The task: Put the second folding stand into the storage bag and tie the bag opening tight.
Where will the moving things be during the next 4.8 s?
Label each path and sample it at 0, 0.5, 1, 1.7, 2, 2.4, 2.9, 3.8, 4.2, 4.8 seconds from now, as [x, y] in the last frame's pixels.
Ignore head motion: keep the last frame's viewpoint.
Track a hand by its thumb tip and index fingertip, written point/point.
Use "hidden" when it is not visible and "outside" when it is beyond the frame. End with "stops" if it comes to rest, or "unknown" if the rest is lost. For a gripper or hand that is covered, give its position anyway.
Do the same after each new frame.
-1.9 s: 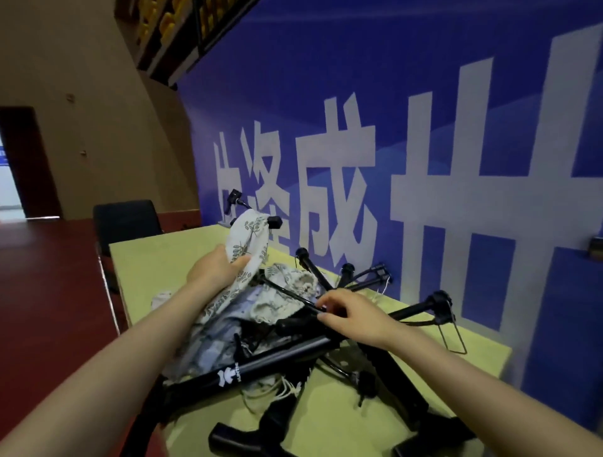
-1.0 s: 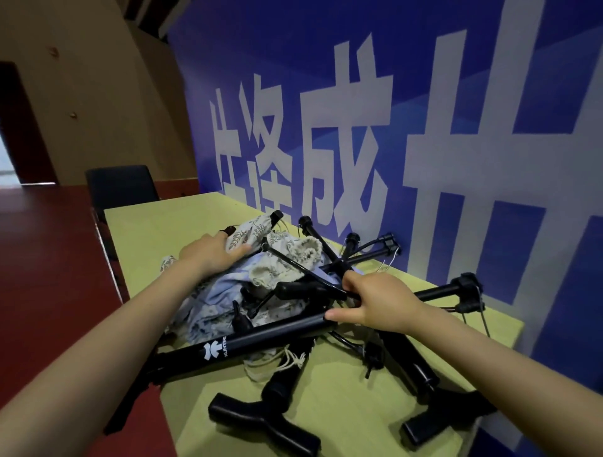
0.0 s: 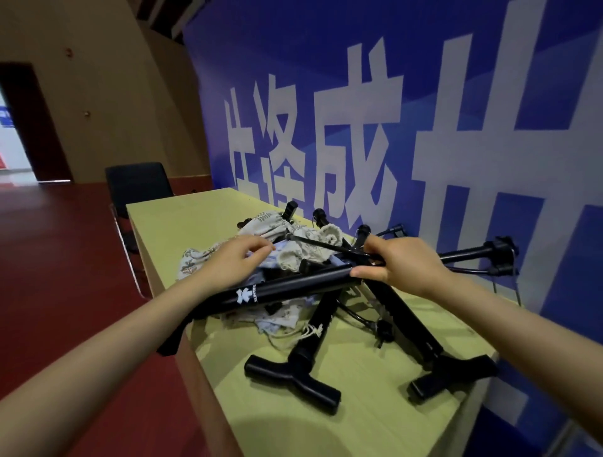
black floor pump with white logo (folding stand): [316, 281] [334, 307] [323, 308] [323, 308] [323, 308] [323, 308] [323, 308] [323, 308] [323, 308] [321, 316]
white leaf-print drawstring bag: [306, 247] [306, 247] [326, 240] [360, 180] [379, 187] [459, 212] outside outside outside [476, 406]
left hand: [268, 246]/[276, 249] [300, 249]/[294, 253] [307, 231]/[299, 255] [285, 230]/[295, 254] [288, 236]/[293, 256] [314, 170]/[333, 173] outside [439, 328]/[452, 349] [398, 318]/[386, 349] [388, 302]/[371, 328]
right hand: [350, 273]/[365, 250] [359, 294]/[381, 286] [332, 225]/[335, 246] [371, 126]/[357, 138] [393, 122]/[381, 132] [434, 51]/[420, 73] outside/[557, 217] [512, 315]/[517, 343] [412, 267]/[407, 257] [419, 285]/[411, 296]

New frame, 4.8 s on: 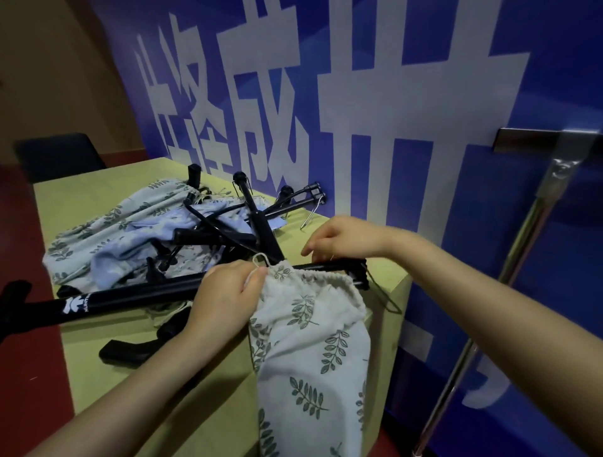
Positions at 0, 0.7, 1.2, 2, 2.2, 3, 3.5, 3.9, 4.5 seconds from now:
black floor pump with white logo (folding stand): [174, 287] [181, 284] [181, 284] [175, 282] [185, 275] [220, 160] [244, 200] [240, 206] [240, 206]
white leaf-print drawstring bag: [309, 363] [308, 342] [308, 348] [313, 361] [315, 355] [318, 339] [317, 339] [330, 370] outside
left hand: [263, 264]/[247, 293] [253, 259]/[241, 289] [257, 257]/[243, 286] [266, 259]/[269, 272] [273, 251]/[278, 263] [271, 234]/[260, 262] [265, 235]/[258, 267] [277, 254]/[298, 262] [300, 393]/[321, 390]
right hand: [310, 243]/[306, 255] [276, 240]/[278, 242] [288, 228]/[285, 233] [308, 219]/[316, 224] [332, 210]/[337, 218] [367, 173]/[365, 190] [349, 191]/[341, 201] [306, 229]/[293, 252] [339, 397]/[339, 432]

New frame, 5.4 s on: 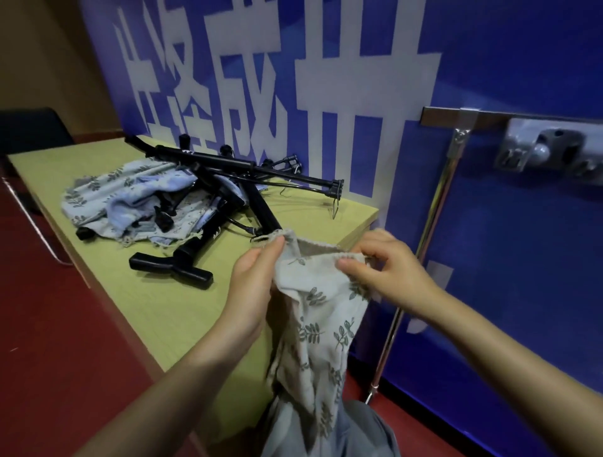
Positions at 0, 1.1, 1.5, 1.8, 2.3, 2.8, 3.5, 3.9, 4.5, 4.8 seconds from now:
black floor pump with white logo (folding stand): [231, 166] [231, 166] [231, 166] [225, 154] [215, 136] [225, 165] [228, 46] [232, 33] [224, 66] [226, 59]
white leaf-print drawstring bag: [316, 335] [221, 88] outside outside [89, 94] [130, 149] outside stops
right hand: [336, 256]/[348, 268] [210, 61]/[196, 71] outside/[234, 5] [204, 38]/[205, 44] [238, 140]/[236, 149] [258, 167]/[266, 178] [270, 65]/[270, 80] [301, 61]/[304, 80] [359, 96]/[348, 113] [353, 76]/[345, 92]

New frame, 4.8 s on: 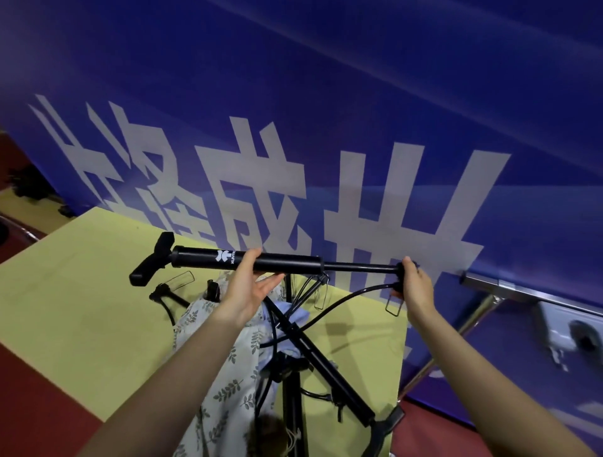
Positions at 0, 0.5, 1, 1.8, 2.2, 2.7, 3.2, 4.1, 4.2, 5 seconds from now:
black floor pump with white logo (folding stand): [281, 263] [304, 248] [322, 255] [343, 191] [345, 215] [352, 253] [327, 274] [319, 316] stops
left hand: [265, 251]/[269, 254] [323, 243]/[325, 250] [343, 251]/[348, 259] [280, 324]/[271, 335] [266, 277]/[267, 294] [266, 243]/[278, 251] [283, 277]/[309, 289] [265, 256]/[276, 257] [266, 256]/[274, 256] [255, 256]/[252, 250]
right hand: [406, 260]/[397, 268] [404, 265]/[390, 272] [386, 264]/[394, 243] [359, 230]/[372, 234] [360, 248]/[376, 258] [354, 297]/[365, 299] [339, 324]/[347, 325] [330, 353]/[340, 355] stops

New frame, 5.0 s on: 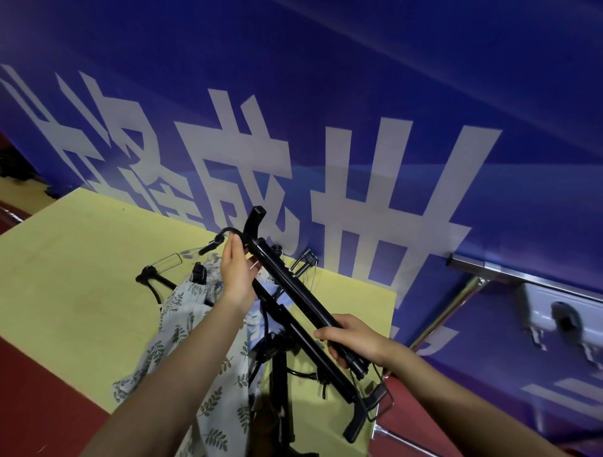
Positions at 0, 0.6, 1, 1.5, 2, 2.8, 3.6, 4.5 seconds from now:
black floor pump with white logo (folding stand): [301, 297] [299, 306] [302, 314] [303, 315] [306, 308] [290, 317] [282, 311] [279, 300]
left hand: [238, 238]/[236, 232] [242, 249]/[254, 252] [235, 244]/[241, 234] [244, 242]/[254, 239] [246, 237]/[251, 229] [232, 249]/[218, 246] [230, 249]/[211, 247] [220, 262]/[224, 243]
right hand: [314, 333]/[322, 338] [317, 348]/[322, 352] [313, 348]/[317, 360] [315, 351]/[318, 361] [321, 338]/[319, 353] [303, 342]/[298, 357] [336, 342]/[331, 339] [285, 325]/[292, 333]

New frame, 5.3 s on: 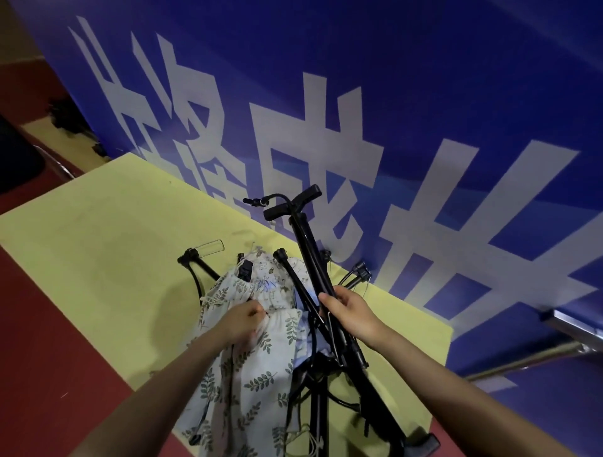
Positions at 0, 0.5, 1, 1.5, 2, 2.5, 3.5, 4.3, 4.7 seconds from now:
black floor pump with white logo (folding stand): [320, 281] [307, 267] [288, 223] [264, 243] [248, 303] [236, 328] [231, 318] [289, 324] [289, 326]
white leaf-print drawstring bag: [256, 377] [252, 387] [256, 392] [251, 420] [241, 395] [277, 402] [254, 401] [280, 403] [282, 410]
left hand: [262, 313]/[261, 322] [254, 325]/[248, 335] [241, 334]/[234, 331] [233, 328]/[232, 363] [192, 309]/[216, 298] [188, 285]/[220, 287] [231, 310]/[232, 289] [219, 348]/[230, 327] [257, 355]/[265, 340]
right hand: [320, 294]/[318, 301] [301, 287]/[303, 290] [276, 248]/[281, 247] [246, 266]/[254, 269] [242, 341]/[241, 313] [255, 325]/[255, 354] [279, 259]/[267, 256] [320, 295]/[311, 290] [317, 293]/[308, 291]

